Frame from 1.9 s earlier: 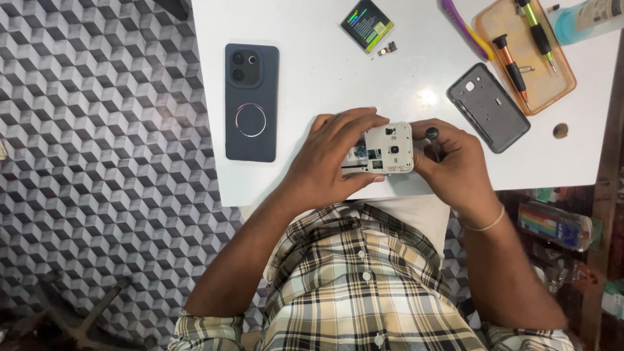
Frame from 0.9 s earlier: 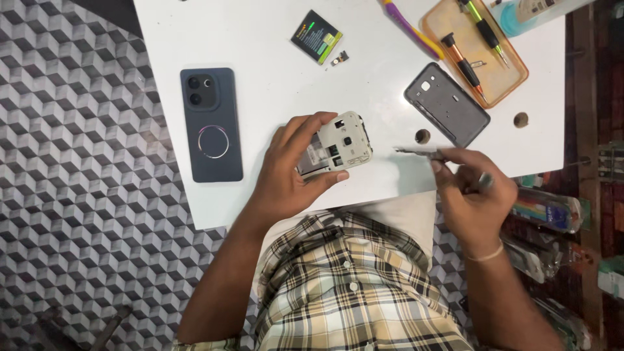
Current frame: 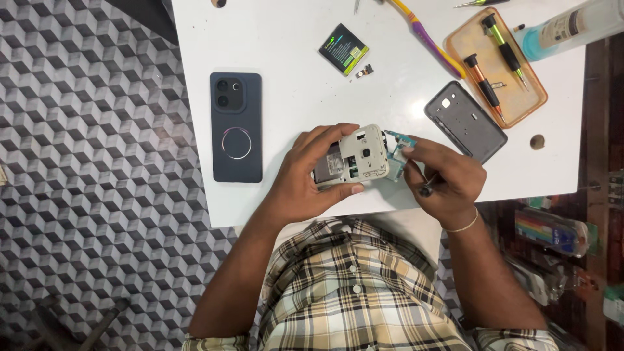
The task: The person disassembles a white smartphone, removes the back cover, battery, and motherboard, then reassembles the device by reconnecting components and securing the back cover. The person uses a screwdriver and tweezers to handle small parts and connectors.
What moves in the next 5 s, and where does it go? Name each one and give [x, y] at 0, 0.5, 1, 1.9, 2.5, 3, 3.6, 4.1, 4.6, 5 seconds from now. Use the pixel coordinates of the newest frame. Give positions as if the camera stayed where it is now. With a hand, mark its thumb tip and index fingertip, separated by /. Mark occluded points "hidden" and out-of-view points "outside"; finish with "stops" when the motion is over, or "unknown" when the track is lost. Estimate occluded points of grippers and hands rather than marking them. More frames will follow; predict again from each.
teal motherboard: [398, 155] [413, 157] [425, 154] [416, 164] [405, 160] [428, 142] [423, 146] [422, 148] [418, 147] [418, 139]
dark screwdriver with black cap: [430, 186] [454, 190] [459, 200] [440, 211] [419, 210] [482, 169] [475, 168] [474, 167] [472, 165] [469, 181]
right hand: [408, 161]/[410, 152] [429, 160]/[438, 152] [437, 160]/[446, 161] [431, 166]/[437, 171] [417, 171]/[413, 172] [433, 161]/[448, 126] [431, 161]/[451, 137] [435, 157]/[452, 141] [430, 154]/[444, 137] [421, 166]/[432, 150]

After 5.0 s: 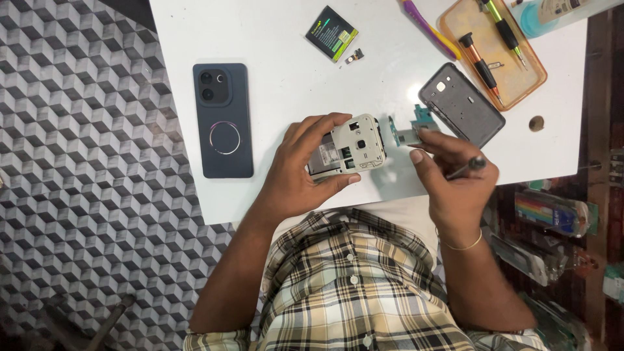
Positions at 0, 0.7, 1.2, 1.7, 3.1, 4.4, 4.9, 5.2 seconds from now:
white smartphone body: [345, 147] [348, 146] [341, 147] [339, 152] [346, 181] [360, 221] [358, 206] [373, 192]
teal motherboard: [412, 128] [410, 129] [414, 146] [402, 151] [357, 158] [355, 191] [348, 163] [348, 168]
dark screwdriver with black cap: [466, 169] [469, 148] [456, 170] [443, 193] [429, 159] [405, 182] hidden hidden
left hand: [358, 183]/[345, 118] [359, 181]/[346, 116] [354, 183]/[341, 117] [347, 189]/[344, 123] [315, 184]/[369, 165] [322, 214]/[387, 211] [322, 186]/[371, 195] [338, 181]/[377, 187]
right hand: [417, 155]/[427, 139] [424, 129]/[436, 123] [435, 170]/[425, 156] [418, 152]/[413, 155] [397, 151]/[383, 136] [398, 183]/[375, 168] [423, 178]/[373, 162] [408, 171]/[385, 146]

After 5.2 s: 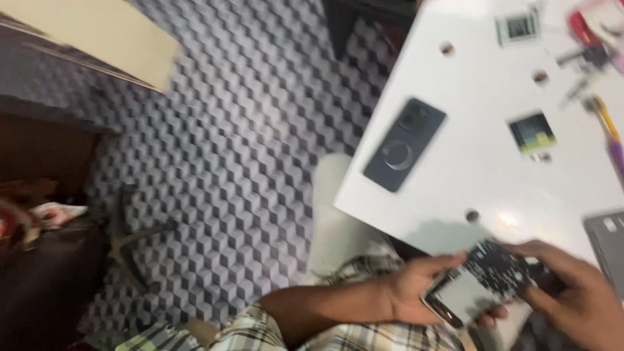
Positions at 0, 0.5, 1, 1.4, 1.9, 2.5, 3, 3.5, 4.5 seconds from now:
white smartphone body: [478, 283] [476, 275] [460, 295] [453, 297] [465, 305] [469, 309] [484, 314] [492, 319] [485, 313]
teal motherboard: [476, 248] [470, 255] [465, 262] [455, 261] [464, 274] [467, 278] [486, 295] [492, 310] [483, 299]
dark screwdriver with black cap: hidden hidden [524, 284] [534, 285] [546, 345] [536, 337] outside outside hidden
left hand: [453, 254]/[491, 279] [449, 256]/[476, 276] [443, 266]/[489, 290] [433, 274]/[472, 282] [442, 283]/[470, 294] [451, 288]/[481, 291] [467, 296]/[493, 292] [473, 306]/[512, 311] [464, 297]/[505, 296]
right hand: [518, 284]/[503, 250] [508, 261]/[502, 241] [494, 275]/[496, 246] [503, 272]/[480, 254] [486, 303]/[505, 287] [499, 303]/[503, 292] [520, 323]/[527, 314] [552, 345]/[524, 328] [519, 321]/[528, 294]

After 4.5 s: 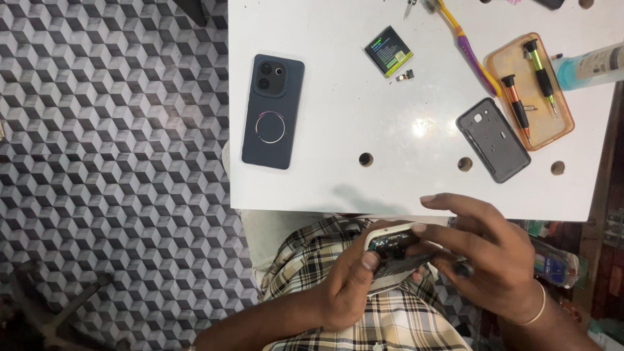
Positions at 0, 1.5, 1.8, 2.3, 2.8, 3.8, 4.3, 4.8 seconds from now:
white smartphone body: [394, 255] hidden [373, 253] [390, 257] [388, 263] [392, 260] [395, 267] [398, 269]
teal motherboard: [390, 242] hidden [432, 214] [411, 222] [392, 233] [390, 240] [391, 252] [398, 257]
dark screwdriver with black cap: hidden hidden hidden [482, 261] [459, 250] [454, 267] [457, 288] [466, 287]
left hand: [368, 252]/[410, 229] [384, 250]/[395, 224] [353, 247]/[387, 222] [360, 243]/[393, 199] [359, 246]/[393, 206] [365, 248]/[395, 212] [367, 260]/[390, 226] [368, 267]/[391, 229]
right hand: [428, 247]/[426, 224] [488, 253]/[490, 235] [455, 231]/[453, 212] [441, 242]/[443, 209] [419, 251]/[426, 212] [419, 250]/[421, 227] [408, 276]/[420, 239] [428, 267]/[436, 249]

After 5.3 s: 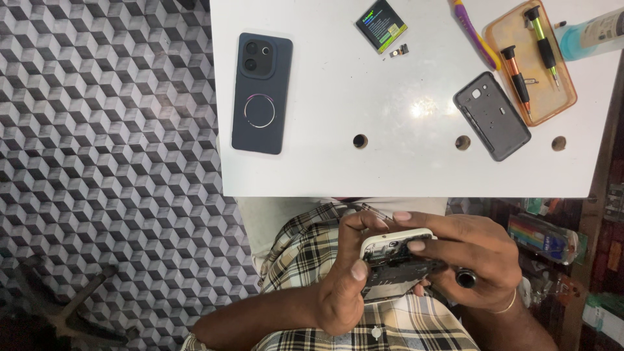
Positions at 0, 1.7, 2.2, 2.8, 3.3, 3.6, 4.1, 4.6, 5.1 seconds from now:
white smartphone body: [395, 265] [403, 210] [376, 237] [376, 234] [381, 234] [381, 233] [385, 210] [389, 206] [387, 206]
teal motherboard: [394, 249] hidden [378, 204] [381, 201] hidden hidden hidden hidden hidden
dark screwdriver with black cap: [465, 277] hidden [441, 233] [453, 224] [438, 203] [443, 200] [449, 196] [447, 197] [449, 208]
left hand: [365, 257]/[387, 223] [370, 220]/[379, 194] [349, 215]/[371, 199] [348, 216]/[372, 199] [359, 214]/[376, 206] [367, 217]/[379, 212] [375, 201]/[383, 187] [378, 202]/[386, 187] [385, 209]/[382, 198]
right hand: [425, 254]/[421, 240] [424, 191]/[429, 164] [404, 224]/[403, 203] [405, 217]/[432, 188] [402, 206]/[392, 193] [404, 202]/[391, 197] [409, 202]/[399, 195] [414, 195]/[394, 189] [405, 200]/[394, 191]

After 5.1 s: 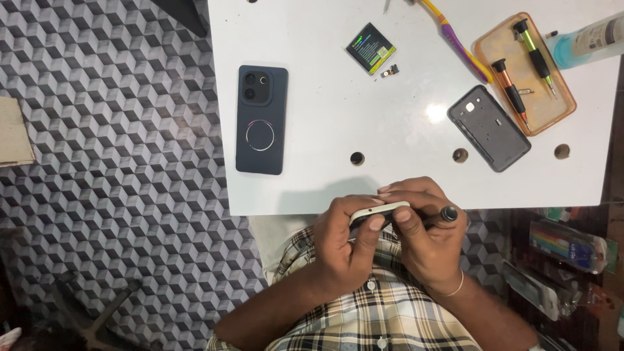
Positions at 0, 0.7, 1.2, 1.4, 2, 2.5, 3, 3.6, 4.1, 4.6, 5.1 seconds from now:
white smartphone body: [380, 215] [379, 199] [371, 200] [372, 202] [376, 176] [386, 181] [376, 178] [370, 182] [374, 179] [379, 170] [379, 165]
dark screwdriver with black cap: [441, 216] [437, 199] [437, 194] [422, 198] [441, 185] [456, 174] [440, 176] [445, 175] [450, 175] [459, 172] [462, 167]
left hand: [377, 219]/[374, 208] [372, 198]/[379, 184] [363, 194]/[367, 175] [363, 194]/[365, 175] [336, 201]/[358, 185] [341, 195]/[344, 217] [331, 180]/[341, 193] [330, 173]/[339, 179] [334, 173]/[344, 175] [339, 172]/[345, 181] [336, 162]/[345, 171]
right hand: [397, 210]/[387, 200] [397, 188]/[389, 176] [399, 185]/[395, 178] [385, 190]/[390, 187] [383, 210]/[376, 202] [419, 167]/[407, 155] [407, 171]/[403, 184] [413, 175]/[413, 182] [418, 170]/[413, 177] [424, 166]/[424, 177] [429, 162]/[426, 171]

